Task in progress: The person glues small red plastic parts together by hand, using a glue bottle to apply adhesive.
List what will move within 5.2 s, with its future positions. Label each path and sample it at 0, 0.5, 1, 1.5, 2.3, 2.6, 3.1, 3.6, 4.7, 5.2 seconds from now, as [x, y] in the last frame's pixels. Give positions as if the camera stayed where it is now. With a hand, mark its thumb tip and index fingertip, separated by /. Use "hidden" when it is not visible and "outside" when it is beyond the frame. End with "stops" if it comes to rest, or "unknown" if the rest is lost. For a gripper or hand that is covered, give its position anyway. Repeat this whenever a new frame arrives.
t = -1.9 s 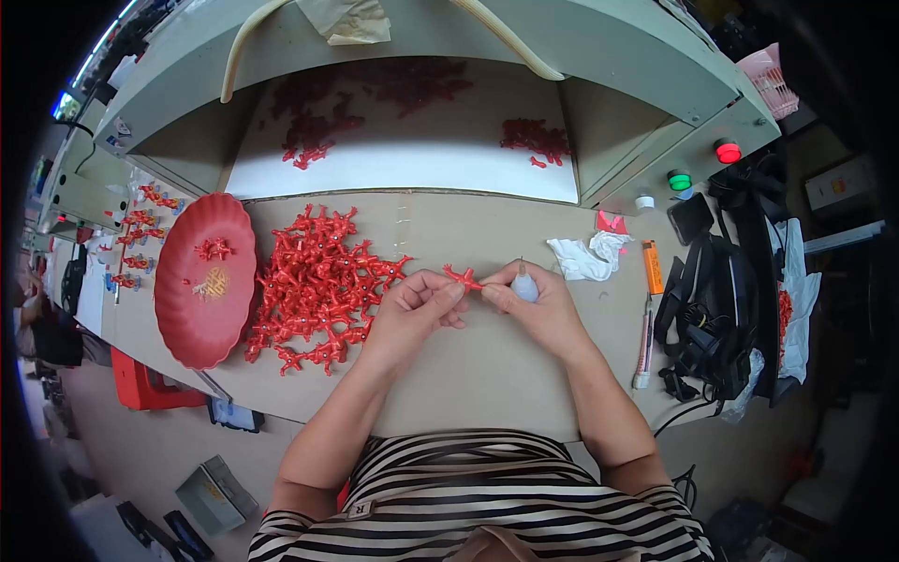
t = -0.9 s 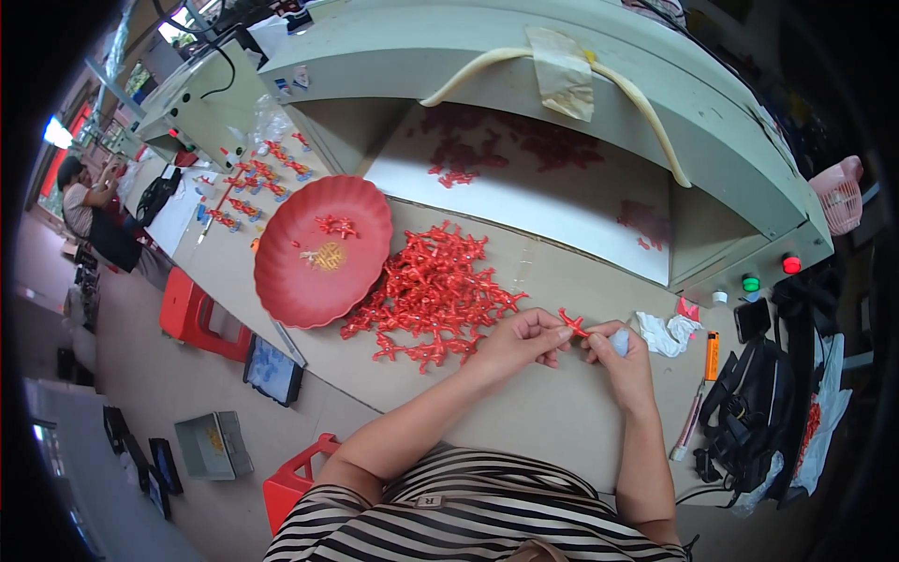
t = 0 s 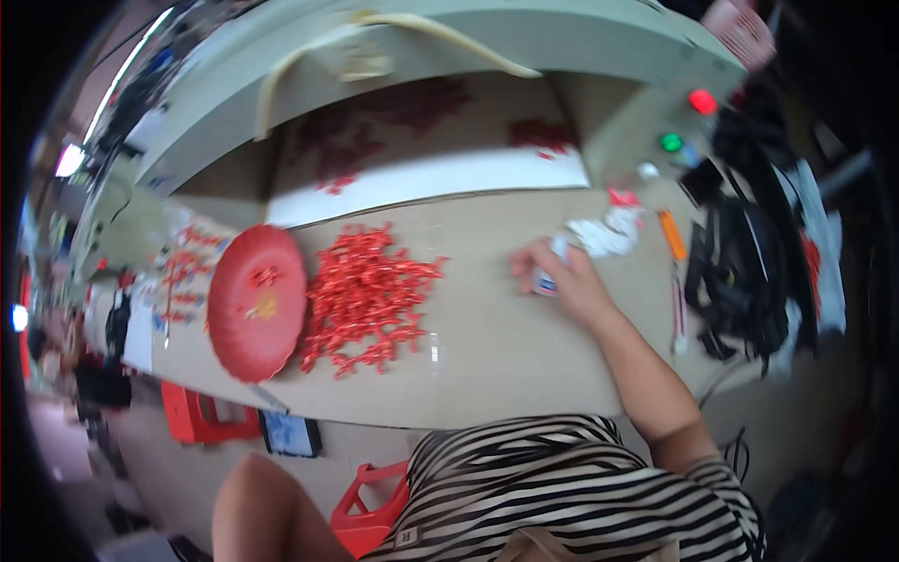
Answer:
small glue bottle: [549, 267] [552, 273] [555, 263] [537, 268] [558, 260] [585, 248] [595, 248] [580, 258] hidden [578, 259]
left hand: outside/[202, 552] outside outside [378, 154]/[383, 139] [519, 288]/[520, 271] [505, 278]/[513, 264] [498, 273]/[509, 257] stops
right hand: [538, 248]/[520, 264] [538, 260]/[520, 271] [542, 249]/[523, 266] [517, 287]/[520, 267] [534, 278]/[535, 268] [568, 263]/[568, 245] [589, 252]/[594, 238] [565, 265]/[577, 251] unknown

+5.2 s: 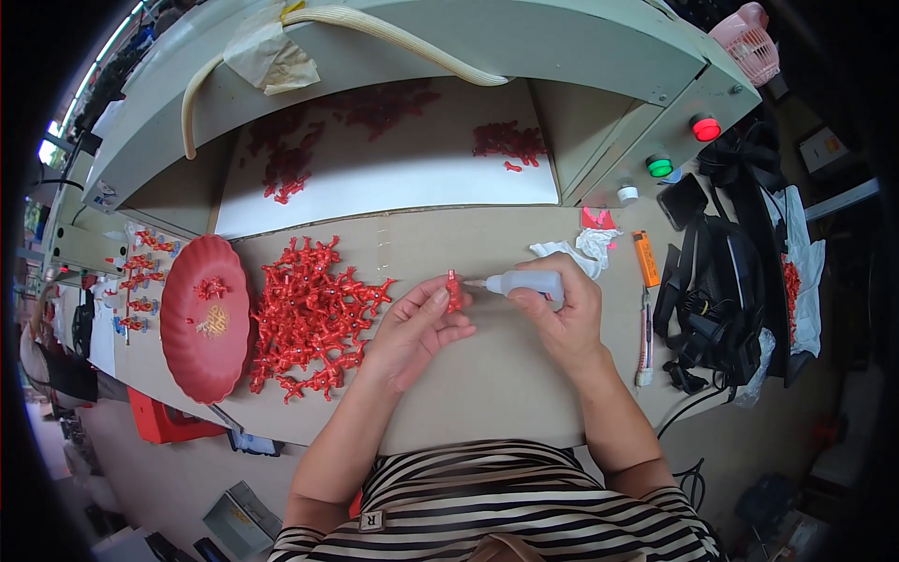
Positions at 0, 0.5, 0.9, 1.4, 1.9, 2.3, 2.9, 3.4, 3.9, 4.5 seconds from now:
small glue bottle: [528, 285] [526, 286] [526, 288] [526, 287] [523, 290] [530, 280] [525, 170] [339, 163] [372, 151] [497, 271]
red plastic figure body: [454, 291] [454, 291] [452, 292] [453, 291] [453, 293] [450, 289] [449, 291] [456, 335] [472, 296] [430, 272]
right hand: [508, 296]/[528, 279] [506, 298]/[525, 279] [507, 299]/[523, 281] [508, 299]/[524, 284] [499, 307]/[520, 286] [519, 288]/[534, 273] [507, 172]/[515, 163] [337, 177]/[333, 161] [352, 165]/[362, 153] [461, 286]/[469, 275]

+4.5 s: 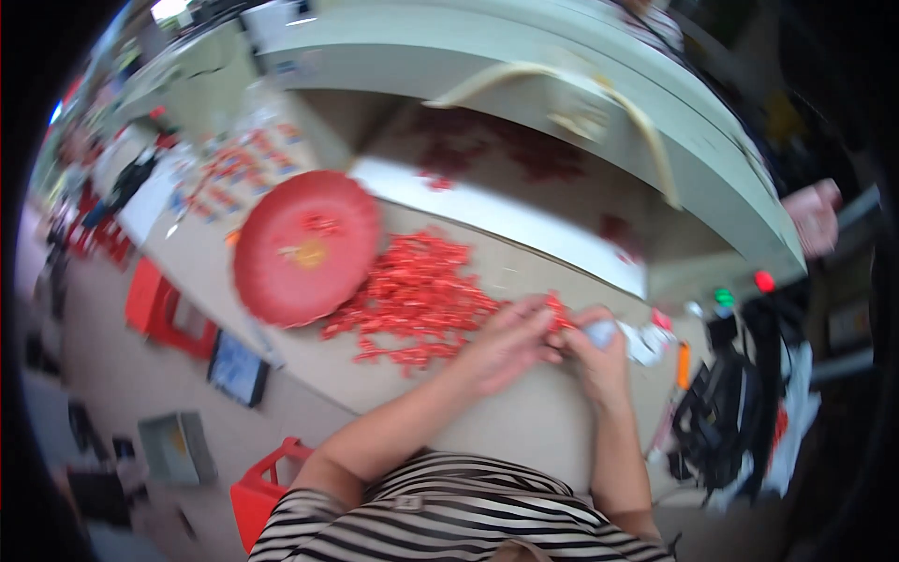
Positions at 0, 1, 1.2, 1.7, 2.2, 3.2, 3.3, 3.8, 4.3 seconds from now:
small glue bottle: [600, 333] [608, 366] [603, 367] [601, 369] [608, 362] [605, 363] [604, 362] [599, 360] [593, 363]
red plastic figure body: [556, 312] [558, 328] [560, 330] [559, 329] [559, 329] [560, 332] stops
left hand: [543, 313]/[558, 304] [549, 333]/[556, 326] [552, 337]/[559, 329] [552, 337]/[557, 328] [552, 336]/[558, 327] [554, 343]/[558, 329] [552, 343]/[557, 329] [550, 339]/[553, 330] [547, 342]/[549, 333]
right hand: [569, 333]/[575, 327] [581, 354]/[586, 344] [579, 355]/[584, 345] [578, 353]/[583, 345] [583, 351]/[585, 339] [577, 354]/[579, 343] [578, 354]/[579, 342] [577, 351]/[577, 341] [572, 354]/[571, 343]

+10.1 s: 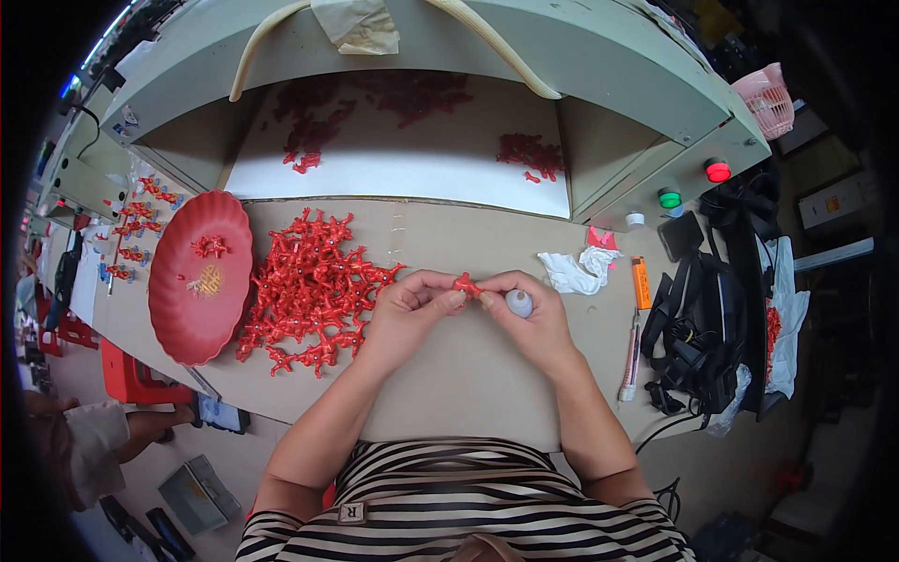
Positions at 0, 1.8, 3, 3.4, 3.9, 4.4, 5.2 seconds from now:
right hand: [487, 303]/[486, 290] [486, 302]/[485, 292] [489, 291]/[485, 270] [491, 291]/[489, 284] [486, 300]/[486, 296] stops

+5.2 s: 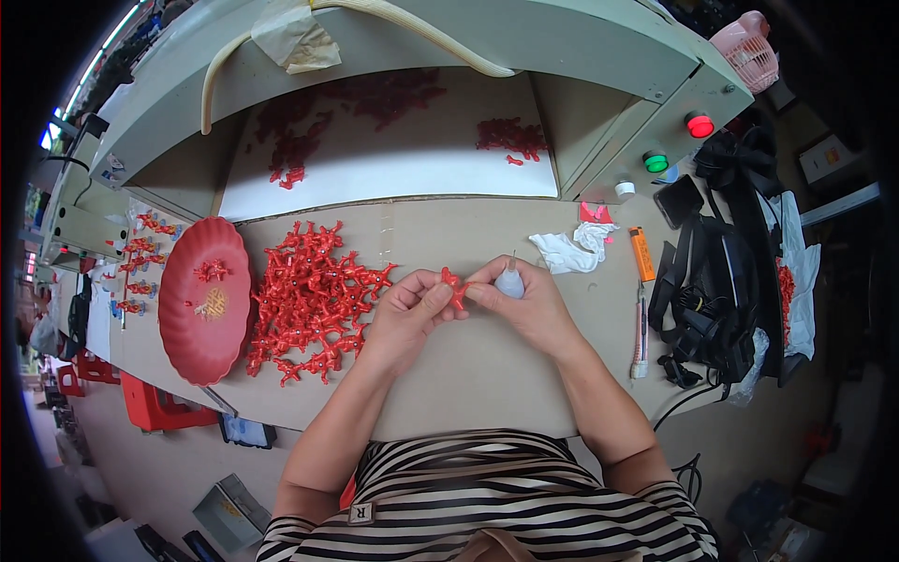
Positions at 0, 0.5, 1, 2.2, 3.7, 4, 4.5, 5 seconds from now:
red plastic figure body: [452, 287] [451, 287] [451, 285] [444, 276] stops
left hand: [444, 285]/[451, 287] [443, 286]/[451, 288] [443, 285]/[451, 287] [450, 288]/[443, 268] stops
right hand: [474, 293]/[477, 290] [474, 294]/[476, 289] [474, 293]/[476, 288] [499, 278]/[500, 268] [498, 286]/[518, 267] [496, 284]/[517, 267] [495, 287]/[516, 269] [494, 291]/[515, 271]

